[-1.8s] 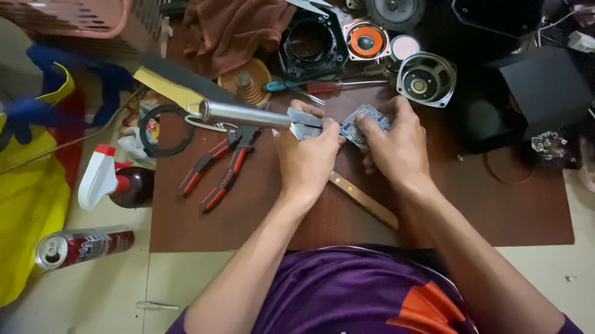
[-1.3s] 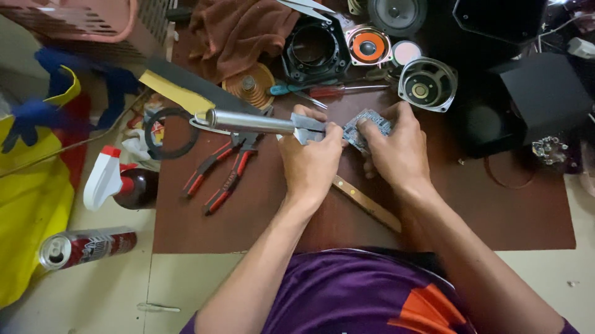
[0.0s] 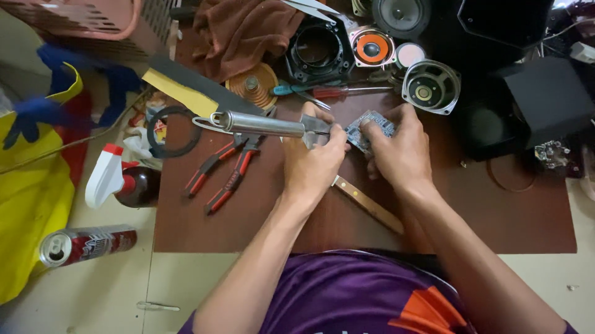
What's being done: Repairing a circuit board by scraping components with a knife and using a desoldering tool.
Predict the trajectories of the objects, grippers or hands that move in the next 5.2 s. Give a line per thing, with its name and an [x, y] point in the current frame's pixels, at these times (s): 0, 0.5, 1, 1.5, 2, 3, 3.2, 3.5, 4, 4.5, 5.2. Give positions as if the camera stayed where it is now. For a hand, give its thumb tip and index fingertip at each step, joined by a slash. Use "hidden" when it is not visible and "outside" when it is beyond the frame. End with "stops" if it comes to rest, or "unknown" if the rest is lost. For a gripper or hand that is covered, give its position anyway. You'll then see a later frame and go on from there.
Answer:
steel peeler knife with slotted blade: [286, 128] [289, 132] [289, 134] [291, 135] [290, 131] [290, 130] [289, 128] [284, 122] [280, 139] [285, 138] [281, 131]
small blue circuit board: [369, 130] [369, 131] [369, 130] [370, 131] [369, 130] [370, 130] [370, 130] [369, 129] [374, 125] [373, 123] [379, 123]
left hand: [334, 127]/[332, 121] [334, 128]/[331, 123] [333, 127]/[331, 123] [332, 129]/[330, 124] [334, 127]/[332, 121] [333, 127]/[331, 122] [339, 129]/[335, 123] [339, 124]/[334, 116] [332, 94]/[329, 89] [348, 115]/[340, 109] [346, 128]/[343, 123]
right hand: [360, 124]/[377, 118] [361, 124]/[379, 118] [364, 123]/[380, 118] [367, 125]/[382, 120] [363, 123]/[381, 119] [362, 123]/[378, 118] [360, 124]/[378, 118] [378, 119]/[390, 117] [362, 125]/[381, 115] [360, 123]/[379, 113] [369, 121]/[388, 114]

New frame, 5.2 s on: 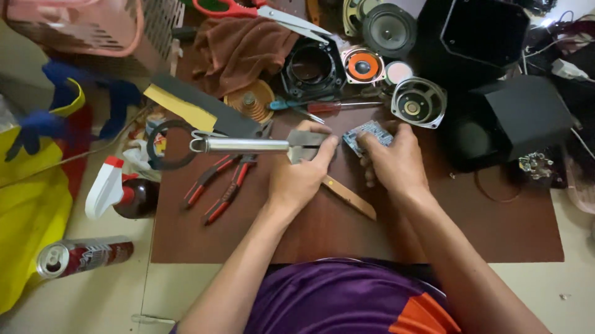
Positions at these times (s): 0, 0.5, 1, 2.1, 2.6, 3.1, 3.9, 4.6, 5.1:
steel peeler knife with slotted blade: [274, 146] [287, 146] [292, 149] [355, 219] [307, 186] [260, 169] [248, 169] stops
small blue circuit board: [367, 137] [366, 137] [365, 137] [366, 136] [359, 144] [350, 142] [349, 144] [349, 144] [359, 145]
metal tweezers: [309, 114] [309, 114] [309, 114] [309, 114] [309, 114] [309, 114] [309, 114] [320, 130] [320, 140]
left hand: [335, 142]/[332, 137] [338, 142]/[336, 136] [337, 136]/[336, 134] [348, 174]/[362, 156] [335, 140]/[328, 127] [311, 124]/[310, 131] [326, 134]/[329, 128] [306, 133]/[315, 127] [318, 122]/[319, 116]
right hand: [356, 135]/[376, 128] [356, 136]/[375, 130] [355, 136]/[374, 128] [358, 135]/[380, 128] [354, 140]/[369, 125] [348, 143]/[365, 123] [335, 156]/[358, 128] [334, 163]/[356, 133] [342, 155]/[379, 144]

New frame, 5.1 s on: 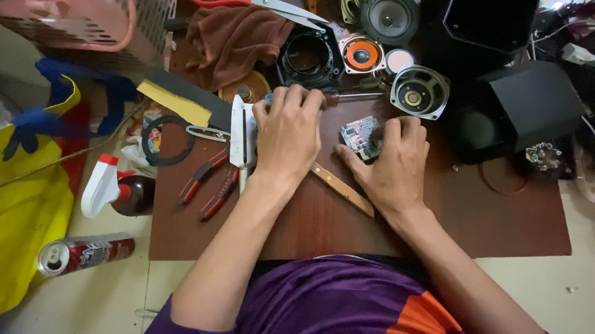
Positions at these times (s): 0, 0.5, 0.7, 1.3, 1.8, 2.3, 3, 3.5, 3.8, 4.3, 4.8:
small blue circuit board: [361, 138] [356, 140] [356, 141] [353, 144] [355, 148] [356, 150] [359, 151] stops
metal tweezers: [320, 134] [320, 146] [324, 150] [330, 155] [335, 156] [342, 163] [344, 167] [344, 162] [345, 163] [343, 160] [348, 162]
left hand: [317, 115]/[318, 108] [318, 134]/[333, 115] [333, 146]/[330, 113] [346, 145]/[342, 139] [349, 146]/[342, 147] [347, 152]/[343, 153] [348, 150]/[345, 150] [348, 147]/[347, 150] [348, 149]/[345, 152] [350, 149]/[343, 151] [351, 146]/[348, 149]
right hand: [343, 150]/[382, 137] [346, 160]/[362, 115] [346, 158]/[362, 119] [344, 155]/[357, 124] [349, 155]/[359, 133] [343, 163]/[359, 132] [352, 171]/[360, 130] stops

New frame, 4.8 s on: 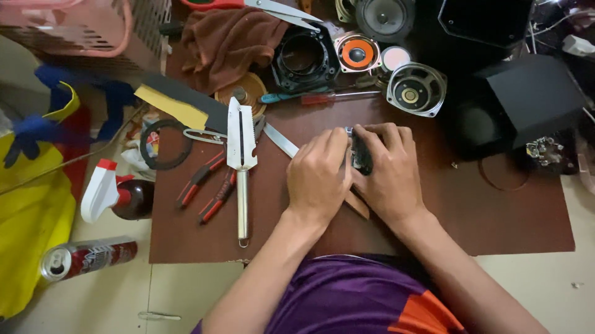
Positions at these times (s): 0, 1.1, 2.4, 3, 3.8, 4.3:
metal tweezers: [344, 162] [340, 158] [347, 164] [344, 156] [337, 152] [338, 150]
right hand: [349, 168]/[356, 130] [347, 164]/[357, 129] [347, 162]/[359, 133] [347, 159]/[361, 134] [339, 162]/[360, 132] [342, 163]/[361, 134]

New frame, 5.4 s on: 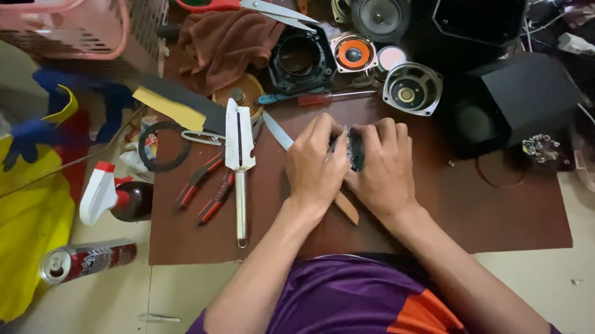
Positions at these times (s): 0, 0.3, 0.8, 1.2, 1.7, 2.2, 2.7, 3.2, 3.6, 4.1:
metal tweezers: [332, 145] [335, 143] [294, 140] [311, 148] [305, 149] [299, 146] [301, 146] [308, 152] [322, 161] [316, 145]
left hand: [344, 133]/[339, 136] [346, 132]/[340, 134] [325, 138]/[318, 137] [334, 141]/[328, 141] [331, 142]/[325, 142] [327, 140]/[322, 139] [326, 140]/[319, 141] [329, 143]/[320, 146] [331, 147]/[326, 148] [330, 135]/[323, 135]
right hand: [344, 162]/[359, 134] [345, 161]/[359, 132] [329, 160]/[350, 122] [330, 164]/[349, 122] [331, 164]/[345, 122] [330, 164]/[343, 123] [330, 166]/[341, 123] [329, 166]/[342, 123] [337, 164]/[342, 122] [334, 159]/[345, 120]

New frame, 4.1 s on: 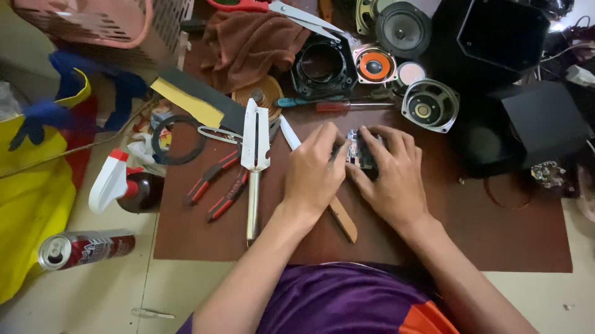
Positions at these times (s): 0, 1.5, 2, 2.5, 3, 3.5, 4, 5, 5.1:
wooden-handled knife: [336, 206] [336, 206] [328, 177] [344, 177] [352, 158] [377, 69] [317, 111] [298, 101] [299, 98]
metal tweezers: [335, 152] [318, 109] stops
left hand: [348, 144]/[341, 143] [322, 139]/[332, 129] [298, 170]/[309, 156] [318, 165]/[323, 158] [321, 142]/[324, 125] [345, 110]/[343, 111] [358, 150]/[324, 126] [338, 138]/[329, 124] [340, 135]/[332, 124]
right hand: [347, 168]/[362, 130] [347, 166]/[363, 131] [347, 167]/[362, 133] [393, 143]/[383, 128] [416, 137]/[413, 135] [380, 142]/[392, 130] [350, 174]/[366, 128] [345, 166]/[359, 134] [347, 166]/[359, 133]

